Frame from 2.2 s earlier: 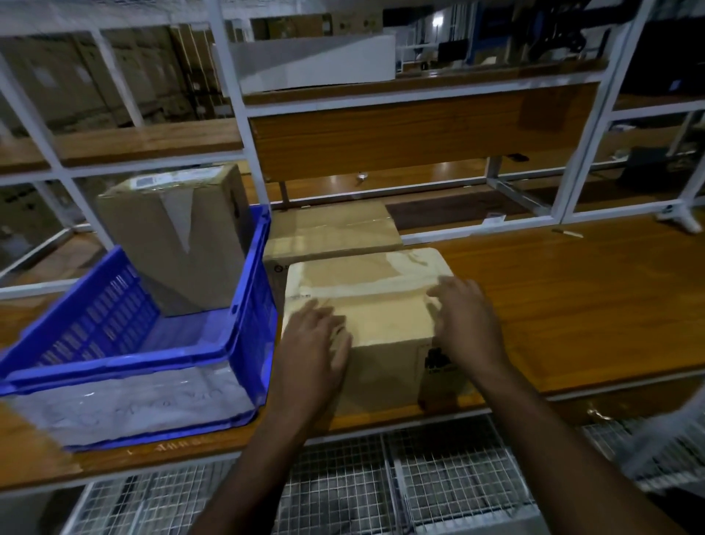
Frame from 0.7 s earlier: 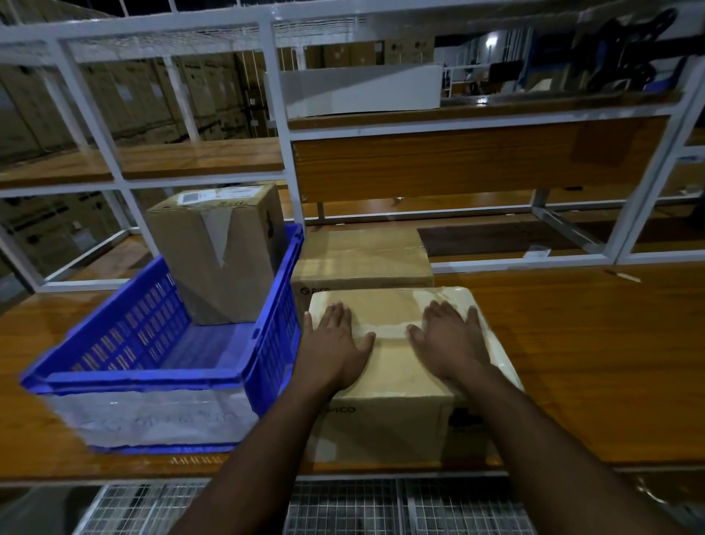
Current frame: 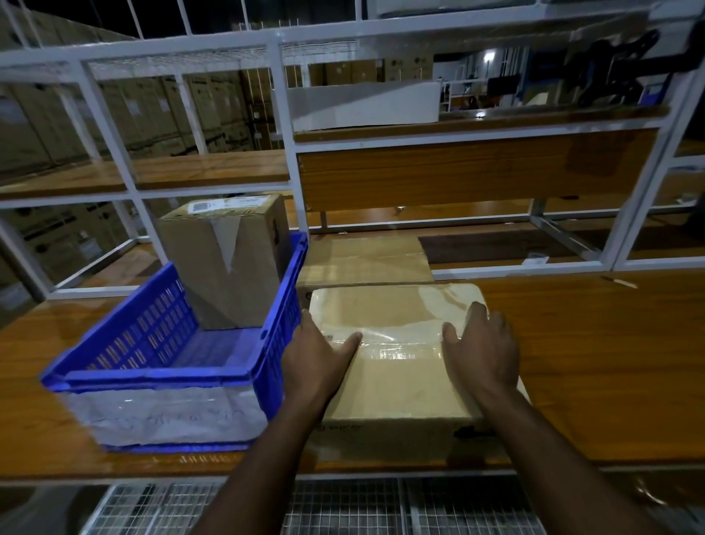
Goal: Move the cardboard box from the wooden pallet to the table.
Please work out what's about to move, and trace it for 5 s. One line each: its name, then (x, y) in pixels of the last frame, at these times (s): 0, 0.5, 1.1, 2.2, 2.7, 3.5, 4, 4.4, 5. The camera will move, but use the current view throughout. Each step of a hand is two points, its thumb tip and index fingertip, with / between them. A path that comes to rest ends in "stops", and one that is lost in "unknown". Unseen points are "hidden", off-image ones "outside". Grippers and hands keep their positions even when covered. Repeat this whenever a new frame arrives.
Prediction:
taped cardboard box with a torn hole: (402, 366) (390, 351) (386, 350) (389, 346) (390, 348) (384, 349) (389, 357) (390, 361) (393, 363)
left hand: (358, 330)/(314, 309) (324, 322)/(275, 306) (348, 318)/(330, 307) (349, 294)/(349, 272) (353, 293)/(330, 297) (334, 300)/(290, 279) (347, 366)/(297, 304) (356, 381)/(325, 363) (383, 346)/(367, 332)
right hand: (445, 322)/(475, 307) (466, 305)/(513, 283) (445, 303)/(448, 302) (407, 277)/(422, 294) (424, 279)/(430, 283) (434, 282)/(462, 263) (461, 300)/(488, 302) (454, 355)/(474, 352) (405, 325)/(412, 322)

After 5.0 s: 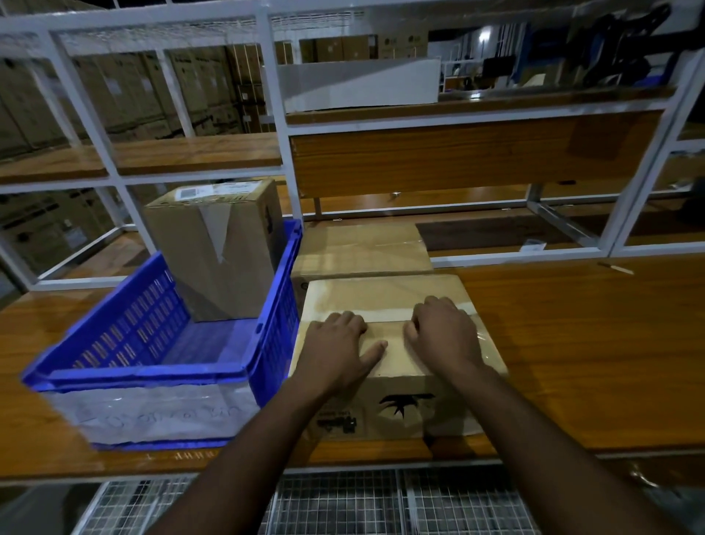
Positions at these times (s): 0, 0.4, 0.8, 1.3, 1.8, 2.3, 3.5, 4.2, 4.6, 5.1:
taped cardboard box with a torn hole: (393, 355) (393, 355) (392, 357) (393, 354) (393, 354) (395, 360) (392, 332) stops
left hand: (383, 338)/(366, 324) (376, 326)/(372, 299) (366, 315)/(336, 289) (369, 314)/(358, 295) (364, 301)/(330, 279) (355, 307)/(296, 289) (367, 305)/(349, 284) (376, 291)/(380, 278) (372, 277)/(368, 264) (361, 279)/(341, 253)
right hand: (406, 317)/(413, 314) (395, 318)/(396, 299) (402, 311)/(426, 290) (386, 310)/(400, 283) (406, 299)/(438, 279) (425, 305)/(453, 302) (436, 297)/(440, 288) (383, 284)/(384, 288) (382, 274)/(382, 280) (402, 265)/(416, 259)

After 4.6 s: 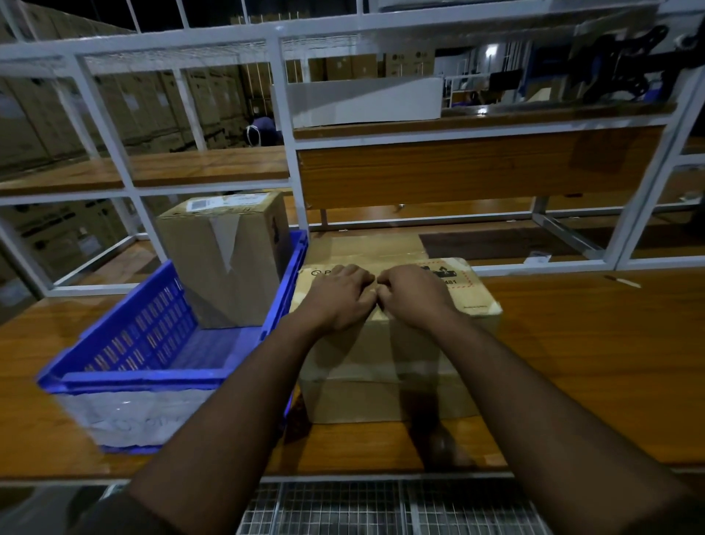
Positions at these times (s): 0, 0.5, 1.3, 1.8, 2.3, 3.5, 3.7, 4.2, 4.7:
taped cardboard box with a torn hole: (393, 339) (394, 339) (389, 338) (399, 341) (435, 323) (424, 319) (424, 320) (422, 322) (414, 324)
left hand: (373, 287)/(370, 274) (362, 289)/(344, 264) (337, 288)/(304, 265) (331, 304)/(293, 280) (351, 342)/(373, 346) (395, 293)/(378, 262) (396, 291)/(379, 271) (382, 330)/(334, 284) (370, 387)/(362, 362)
right hand: (383, 285)/(383, 291) (403, 276)/(417, 270) (451, 284)/(472, 267) (487, 327)/(493, 323) (378, 277)/(401, 238) (419, 292)/(441, 255) (421, 291)/(441, 260) (460, 327)/(526, 285) (465, 371)/(479, 354)

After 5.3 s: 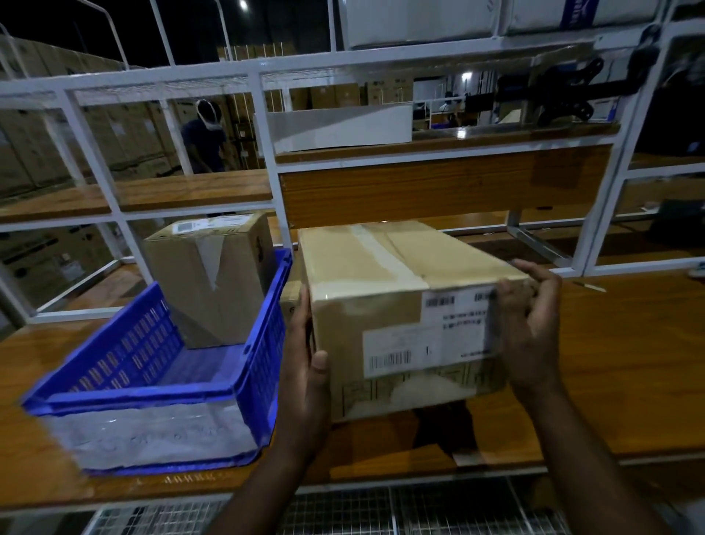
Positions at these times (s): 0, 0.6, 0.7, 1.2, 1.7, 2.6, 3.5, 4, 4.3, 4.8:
taped cardboard box with a torn hole: (408, 318) (415, 317) (405, 336) (402, 347) (406, 343) (407, 344) (529, 325) (568, 298) (546, 302) (500, 300)
left hand: (325, 339)/(305, 299) (338, 325)/(322, 283) (325, 331)/(330, 302) (319, 294)/(318, 271) (380, 303)/(373, 284) (331, 354)/(291, 325) (434, 349)/(424, 320) (491, 245)/(486, 243) (502, 296)/(475, 254) (479, 327)/(486, 293)
right hand: (504, 284)/(515, 262) (498, 270)/(484, 232) (481, 282)/(468, 240) (458, 281)/(453, 257) (421, 288)/(425, 285) (423, 298)/(453, 274) (672, 337)/(646, 347) (704, 264)/(669, 272) (641, 262)/(625, 267) (572, 292)/(589, 286)

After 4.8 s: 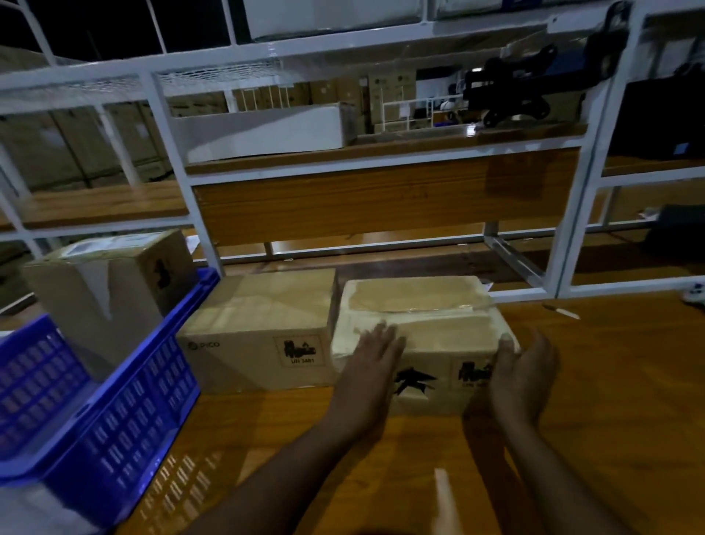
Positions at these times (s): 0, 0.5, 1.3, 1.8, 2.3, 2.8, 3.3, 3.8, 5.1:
taped cardboard box with a torn hole: (421, 342) (413, 321) (414, 322) (436, 341) (449, 320) (159, 304) outside outside outside
left hand: (394, 375)/(403, 334) (400, 379)/(401, 326) (396, 355)/(372, 324) (371, 339)/(364, 343) (390, 319)/(355, 270) (67, 302)/(83, 276) outside outside/(12, 383) outside/(11, 346)
right hand: (506, 336)/(531, 327) (441, 354)/(451, 322) (492, 322)/(503, 341) (538, 345)/(524, 353) (586, 316)/(574, 324) (389, 253)/(418, 243) outside/(0, 171) outside outside

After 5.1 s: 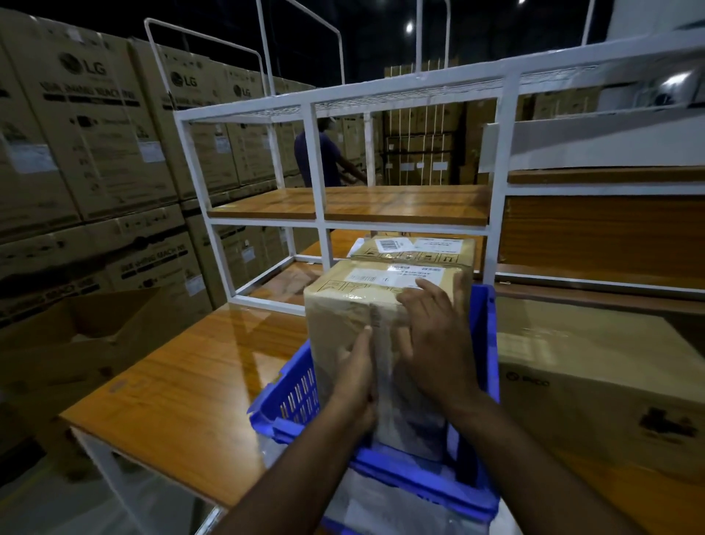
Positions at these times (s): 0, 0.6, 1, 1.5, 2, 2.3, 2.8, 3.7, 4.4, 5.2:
left hand: (368, 323)/(375, 336) (267, 386)/(243, 354) outside outside unknown
right hand: (403, 322)/(398, 301) (287, 396)/(285, 368) (185, 528)/(176, 498) outside outside outside outside outside outside outside

